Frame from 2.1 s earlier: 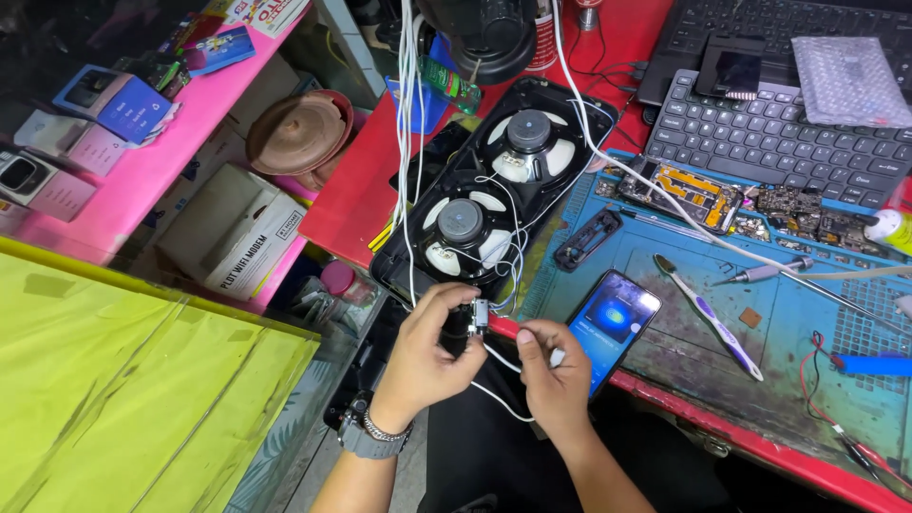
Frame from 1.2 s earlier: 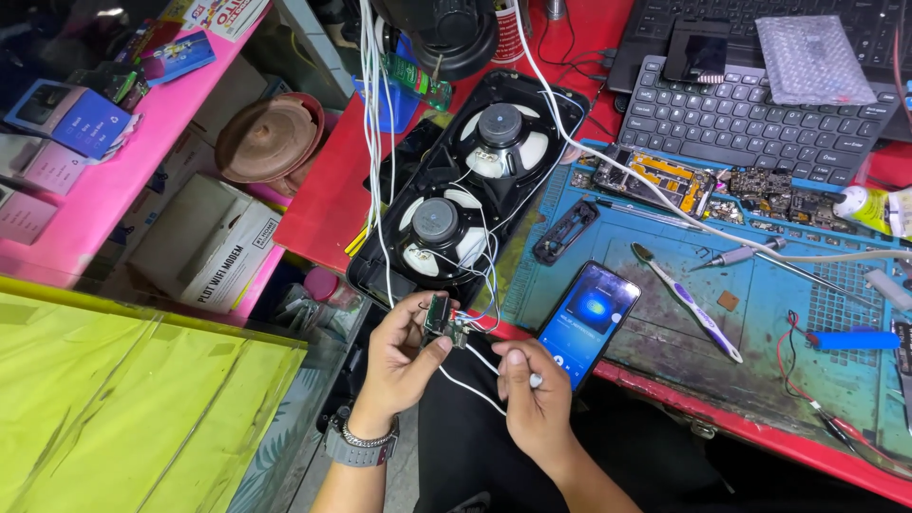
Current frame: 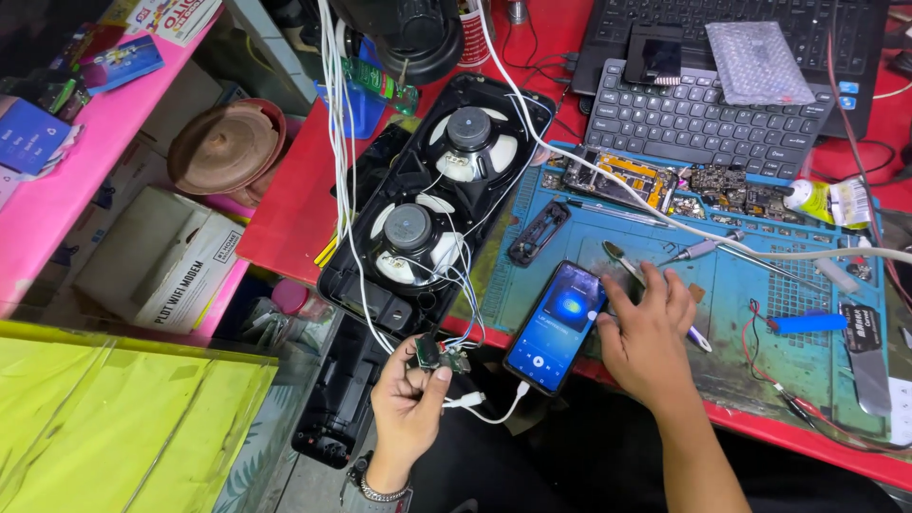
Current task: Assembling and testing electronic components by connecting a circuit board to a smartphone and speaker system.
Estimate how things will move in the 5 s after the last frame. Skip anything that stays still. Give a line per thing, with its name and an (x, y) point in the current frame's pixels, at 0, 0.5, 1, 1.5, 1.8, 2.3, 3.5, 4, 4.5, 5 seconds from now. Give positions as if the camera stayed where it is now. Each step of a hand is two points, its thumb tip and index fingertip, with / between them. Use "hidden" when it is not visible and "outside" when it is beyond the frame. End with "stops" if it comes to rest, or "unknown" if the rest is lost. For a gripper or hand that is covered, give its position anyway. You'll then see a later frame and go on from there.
right hand: (606, 316)/(603, 282) (593, 349)/(593, 305) (564, 325)/(578, 281) (560, 325)/(571, 287) (559, 325)/(571, 284) (569, 329)/(588, 278) (635, 322)/(619, 296) (570, 362)/(556, 334) (585, 352)/(578, 327) (596, 342)/(591, 324)

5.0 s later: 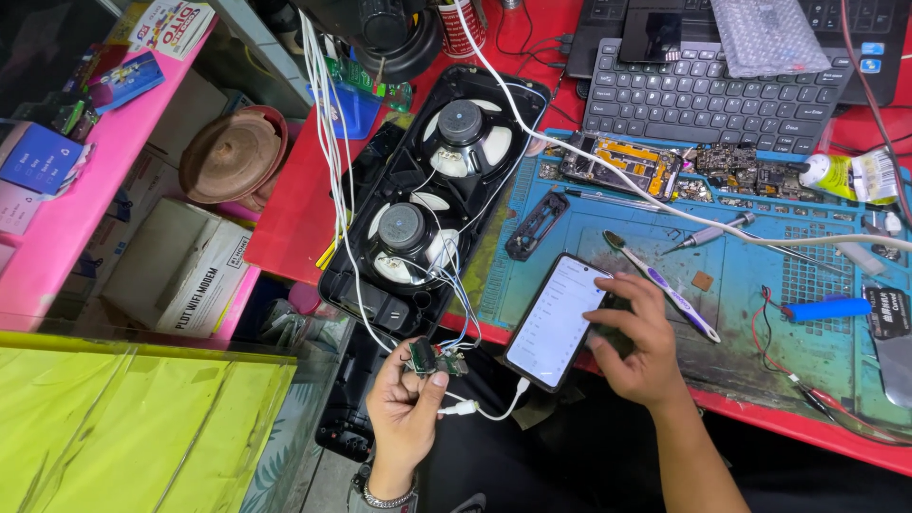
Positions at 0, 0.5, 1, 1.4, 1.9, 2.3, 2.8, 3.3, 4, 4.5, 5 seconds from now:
small green circuit board: (437, 361) (436, 362) (430, 361) (432, 361) (420, 367) (424, 368) (428, 371) (423, 355) (441, 364) (410, 349) (420, 355)
white USB charging cable: (457, 408) (457, 407) (445, 407) (451, 390) (457, 392) (461, 389) (463, 387) (465, 365) (472, 404) (444, 381) (453, 375)
left hand: (441, 374)/(424, 342) (435, 376)/(424, 338) (426, 378)/(427, 336) (430, 384)/(424, 337) (432, 382)/(428, 345) (432, 387)/(438, 351) (434, 386)/(437, 352) (443, 363)/(413, 388) (459, 374)/(443, 355) (420, 364)/(431, 366) (420, 376)/(434, 335)
right hand: (593, 337)/(588, 319) (612, 326)/(607, 312) (455, 369)/(443, 336) (449, 359)/(441, 348) (489, 352)/(482, 335) (463, 368)/(454, 352) (464, 351)/(459, 348) (496, 336)/(484, 317) (466, 360)/(459, 342) (502, 345)/(494, 333) (462, 367)/(459, 351)

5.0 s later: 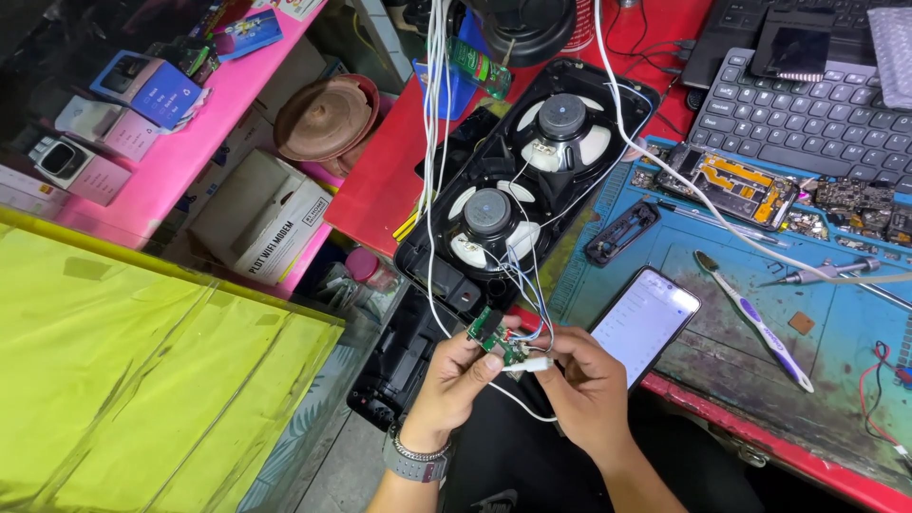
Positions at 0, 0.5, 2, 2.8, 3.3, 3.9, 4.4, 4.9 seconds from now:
small green circuit board: (496, 339) (510, 347) (507, 354) (489, 349) (497, 357) stops
white USB charging cable: (529, 365) (549, 378) (541, 380) (523, 370) (532, 383) (532, 382) (542, 384) (540, 389)
left hand: (497, 359)/(513, 322) (514, 369)/(527, 339) (512, 375)/(523, 346) (492, 367)/(502, 333) (500, 377)/(513, 354) (501, 378)/(513, 356) (511, 384)/(521, 360) (511, 380)/(517, 347)
right hand: (536, 359)/(534, 342) (548, 345)/(540, 342) (541, 352)/(533, 355) (553, 339)/(545, 341) (536, 351)/(528, 350) (533, 352)/(530, 347) stops

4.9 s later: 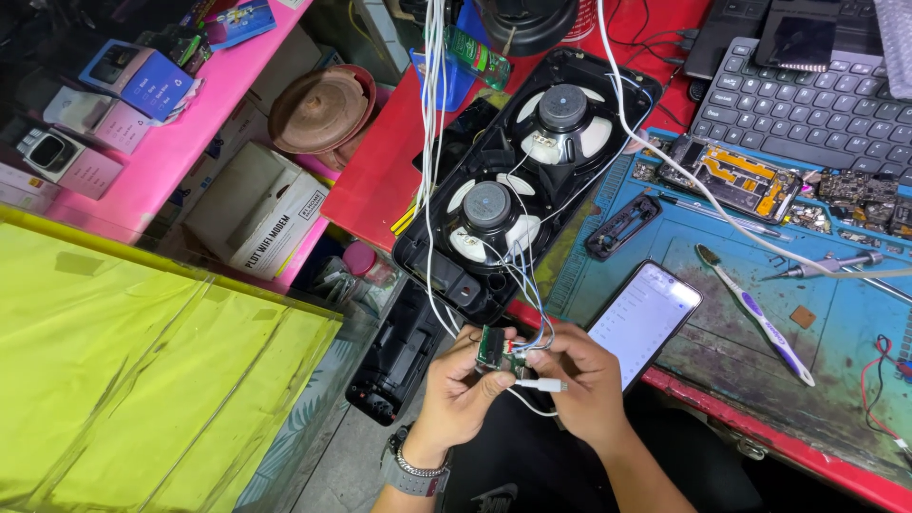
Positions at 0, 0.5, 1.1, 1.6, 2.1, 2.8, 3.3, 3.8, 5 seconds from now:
small green circuit board: (503, 353) (505, 352) (496, 350) (478, 342) (484, 345) (490, 343) (493, 341) (498, 340) (478, 342)
white USB charging cable: (543, 385) (540, 385) (523, 380) (495, 368) (505, 372) (511, 373) (513, 368) (518, 364) (497, 372)
thin speaker wires with connector: (543, 313) (546, 311) (544, 309) (529, 306) (533, 308) (532, 309) (533, 311) (537, 307) (571, 313)
left hand: (513, 376)/(519, 342) (513, 376)/(519, 342) (498, 368)/(509, 343) (475, 358)/(493, 329) (483, 363)/(498, 334) (489, 363)/(500, 331) (492, 358)/(505, 333) (500, 355)/(512, 342) (479, 361)/(490, 335)
right hand: (533, 353)/(528, 347) (535, 353)/(531, 349) (535, 356)/(534, 350) (552, 354)/(550, 358) (527, 357)/(521, 354) (527, 361)/(522, 352) (531, 358)/(524, 349) (526, 365)/(536, 354) (495, 407)/(504, 383)

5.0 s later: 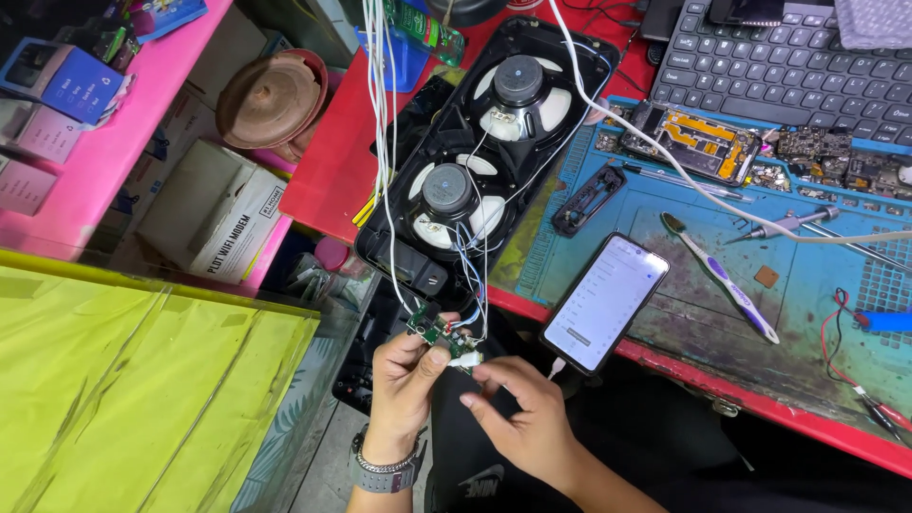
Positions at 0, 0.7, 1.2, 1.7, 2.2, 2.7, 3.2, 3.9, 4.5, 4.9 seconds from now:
small green circuit board: (443, 332) (468, 339) (497, 347) (485, 340) (475, 340) (465, 335) (465, 322) (480, 324) (489, 324) (494, 330)
white USB charging cable: (465, 361) (497, 365) (527, 372) (509, 392) (511, 394) (488, 372) (480, 368) (482, 365) stops
left hand: (444, 351)/(456, 322) (474, 359)/(474, 323) (507, 367)/(497, 363) (494, 355)/(492, 336) (477, 353)/(481, 326) (472, 348)/(466, 319) (479, 346)/(465, 312) (489, 342)/(472, 302) (499, 349)/(478, 294) (491, 348)/(477, 308)
right hand: (467, 396)/(473, 370) (480, 419)/(480, 400) (533, 382)/(520, 367) (513, 398)/(505, 393) (516, 396)/(505, 395) (490, 383)/(485, 371) (480, 380)/(475, 378) (484, 366)/(486, 384) (492, 358)/(517, 396) (488, 358)/(510, 401)

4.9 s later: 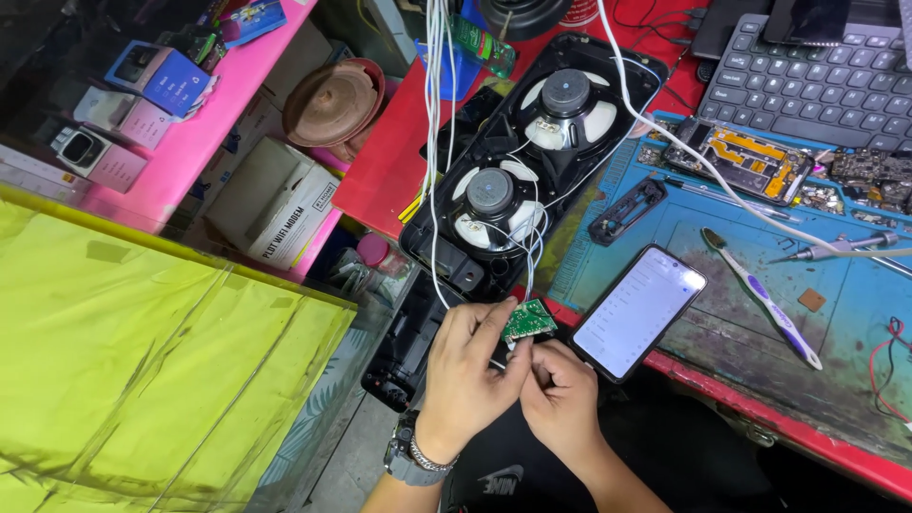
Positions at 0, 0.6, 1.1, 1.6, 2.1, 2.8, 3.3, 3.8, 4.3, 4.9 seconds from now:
small green circuit board: (529, 321) (539, 322) (535, 315) (544, 309) (567, 314) (562, 328) (562, 336) stops
white USB charging cable: (510, 349) (515, 352) (515, 347) (525, 343) (534, 336) stops
left hand: (524, 337)/(514, 298) (531, 337)/(523, 305) (529, 333)/(517, 298) (542, 354)/(499, 284) (535, 346)/(536, 331) (535, 334)/(527, 311) (535, 339)/(531, 329) (531, 347)/(529, 322) stops
right hand: (520, 349)/(538, 392) (525, 354)/(528, 386) (524, 350)/(524, 381) (528, 352)/(524, 341) (538, 366)/(539, 343) (552, 337)/(571, 305) (553, 342)/(570, 313) stops

